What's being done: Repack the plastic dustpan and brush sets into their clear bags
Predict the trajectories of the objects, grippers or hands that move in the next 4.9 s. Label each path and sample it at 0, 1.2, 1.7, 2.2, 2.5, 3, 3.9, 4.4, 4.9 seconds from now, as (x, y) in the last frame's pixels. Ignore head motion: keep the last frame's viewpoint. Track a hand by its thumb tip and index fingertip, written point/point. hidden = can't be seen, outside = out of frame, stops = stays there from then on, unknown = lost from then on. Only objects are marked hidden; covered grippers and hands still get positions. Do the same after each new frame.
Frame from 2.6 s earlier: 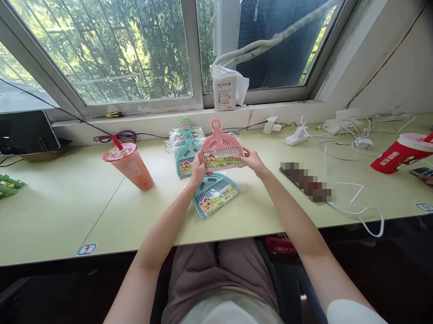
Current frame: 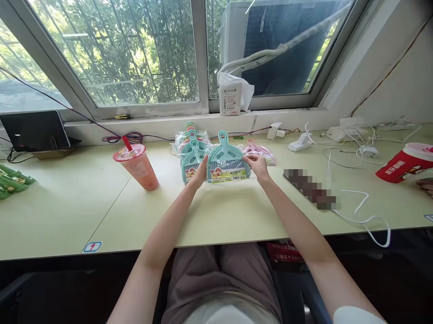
teal dustpan: (227, 162) (207, 147) (222, 154) (219, 165) (224, 162) (237, 150) (217, 153) (232, 160) (205, 161)
teal hand brush: (227, 161) (209, 148) (224, 156) (221, 166) (227, 163) (238, 152) (219, 155) (236, 158) (249, 165)
colorful paper label card: (228, 174) (251, 195) stops
clear plastic bag: (227, 164) (206, 146) (219, 151) (199, 150) (188, 149) (168, 147) (160, 168) stops
right hand: (241, 157)/(244, 160) (235, 178)/(238, 173) (233, 160)/(236, 163) (234, 164)/(236, 165) (241, 161)/(243, 161) (248, 156)/(253, 156) (241, 159)/(244, 151) (232, 167)/(235, 166) (249, 155)/(254, 159)

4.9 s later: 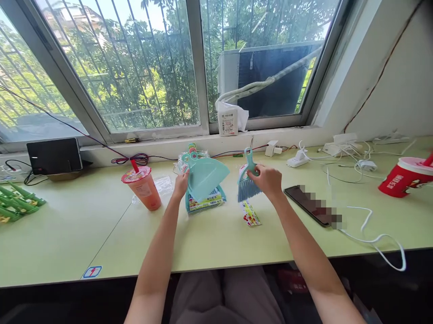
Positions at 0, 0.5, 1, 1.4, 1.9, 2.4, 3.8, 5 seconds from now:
teal dustpan: (206, 177) (209, 193) (209, 193) (210, 189) (230, 194) (231, 187) (215, 172) (224, 172)
teal hand brush: (248, 181) (255, 192) (253, 189) (232, 191) (230, 194) (231, 188) (217, 174) (224, 172)
colorful paper label card: (251, 214) (251, 214) (251, 214) (251, 214) (251, 214) (251, 214) (246, 202) (225, 181)
left hand: (190, 167)/(187, 178) (199, 176)/(193, 182) (201, 175)/(197, 181) (208, 168)/(205, 176) (227, 180)/(224, 184) (226, 182)/(226, 182) (212, 174)/(208, 170) unknown
right hand: (248, 171)/(253, 175) (251, 182)/(256, 184) (254, 177)/(255, 176) (235, 176)/(236, 173) (232, 177)/(234, 168) (235, 175)/(234, 175) (239, 188)/(239, 186) (231, 179)/(230, 177)

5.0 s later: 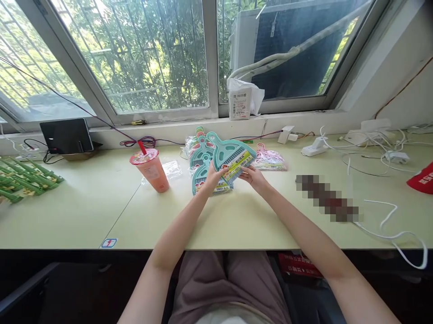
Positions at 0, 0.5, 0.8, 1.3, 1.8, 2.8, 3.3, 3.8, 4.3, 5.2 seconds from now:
teal dustpan: (233, 157) (240, 156) (243, 157) (243, 155) (248, 154) (229, 164) (231, 157) (234, 156) stops
teal hand brush: (233, 157) (240, 156) (243, 156) (244, 154) (248, 153) (229, 164) (231, 157) (234, 155) stops
colorful paper label card: (237, 167) (244, 162) (247, 161) (248, 160) (252, 158) (238, 167) (239, 163) stops
clear plastic bag: (170, 170) (170, 170) (169, 170) (178, 151) (197, 148) (203, 147) (215, 141) (228, 144) (235, 148) (235, 150)
right hand: (240, 165)/(239, 164) (247, 163)/(248, 161) (251, 163)/(252, 160) (251, 163)/(253, 160) (254, 161)/(256, 159) (241, 168)/(241, 165) (242, 165)/(242, 162) (243, 164)/(244, 161) stops

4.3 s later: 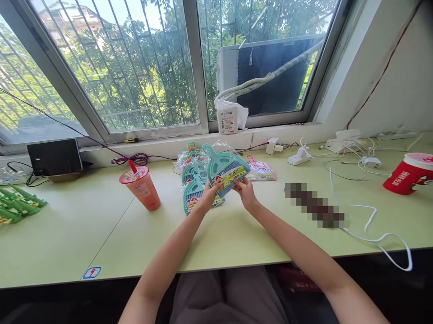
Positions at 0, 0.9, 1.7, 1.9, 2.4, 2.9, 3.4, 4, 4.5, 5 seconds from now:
teal dustpan: (226, 170) (225, 169) (228, 167) (228, 166) (228, 169) (218, 163) (217, 171) (226, 174) (229, 170) (231, 169)
teal hand brush: (226, 169) (225, 168) (228, 166) (228, 165) (228, 169) (218, 162) (217, 171) (226, 173) (229, 169) (231, 168)
colorful paper label card: (229, 178) (228, 177) (231, 175) (232, 174) (232, 176) (221, 169) (219, 176) (228, 180) (231, 176) (231, 175)
clear plastic bag: (223, 164) (224, 165) (228, 164) (227, 164) (227, 169) (219, 163) (218, 172) (226, 174) (229, 170) (230, 169)
left hand: (223, 181)/(220, 175) (223, 183)/(220, 176) (226, 181)/(222, 176) (228, 182)/(222, 176) (227, 182)/(222, 177) (210, 176)/(206, 170) (211, 182)/(207, 179) (221, 185)/(219, 179) (227, 191)/(209, 166) (226, 186)/(212, 164)
right hand: (233, 178)/(235, 176) (233, 176)/(234, 174) (236, 175)/(238, 172) (236, 175)/(238, 172) (236, 173)/(237, 173) (238, 171)/(233, 173) (242, 172)/(240, 173) (244, 170)/(245, 166) (245, 172)/(242, 169) (246, 172)/(243, 168)

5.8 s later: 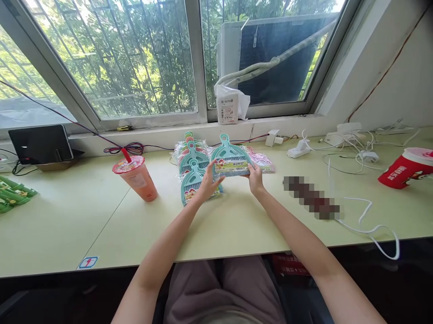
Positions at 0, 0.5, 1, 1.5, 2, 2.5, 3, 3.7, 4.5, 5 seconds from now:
teal dustpan: (231, 159) (230, 156) (228, 158) (226, 161) (228, 161) (231, 160) (256, 165) (253, 161) stops
teal hand brush: (231, 158) (227, 157) (226, 158) (224, 161) (226, 161) (227, 159) (257, 164) (255, 159) stops
colorful paper label card: (231, 167) (229, 163) (229, 167) (227, 169) (228, 170) (230, 168) (256, 171) (256, 165) stops
clear plastic bag: (231, 159) (229, 156) (228, 158) (225, 162) (228, 162) (230, 160) (256, 165) (254, 161) stops
teal dustpan and brush set: (195, 183) (195, 183) (195, 183) (195, 183) (195, 183) (195, 183) (195, 183) (187, 180) (213, 164) (209, 155)
colorful paper label card: (194, 194) (194, 194) (194, 194) (194, 194) (194, 194) (194, 194) (194, 194) (203, 193) (222, 179) (219, 172)
clear plastic bag: (195, 184) (195, 184) (195, 184) (195, 184) (195, 184) (195, 184) (195, 184) (190, 182) (216, 166) (211, 155)
left hand: (225, 177)/(217, 161) (208, 167)/(207, 170) (213, 167)/(202, 154) (212, 169)/(200, 159) (210, 171)/(205, 161) (213, 170)/(210, 165) (192, 164)/(198, 165) (189, 169)/(184, 170) (208, 169)/(210, 169) (201, 165)/(200, 160)

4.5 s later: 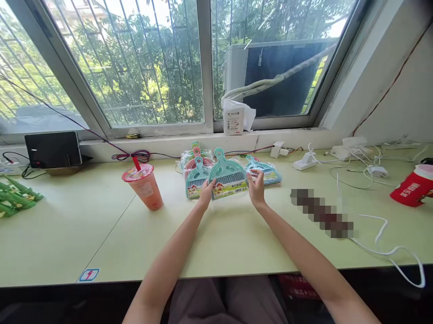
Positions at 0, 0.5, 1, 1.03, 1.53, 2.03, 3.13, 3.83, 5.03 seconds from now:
teal dustpan and brush set: (227, 175) (224, 166) (228, 171) (230, 171) (243, 170) (251, 168) (221, 171) (239, 171) (219, 181)
colorful paper label card: (229, 188) (226, 182) (231, 184) (232, 184) (246, 177) (253, 173) (279, 199) (275, 214) (275, 214)
clear plastic bag: (227, 176) (222, 165) (217, 166) (216, 166) (197, 159) (181, 164) (173, 180) stops
left hand: (215, 177)/(217, 178) (208, 173)/(207, 168) unknown
right hand: (249, 172)/(250, 173) (235, 177)/(234, 182) (236, 178)/(240, 178) (236, 178)/(240, 178) (250, 170)/(254, 172) (258, 169)/(262, 173) (274, 193)/(273, 182) (262, 182)/(262, 180) (252, 181)/(249, 182)

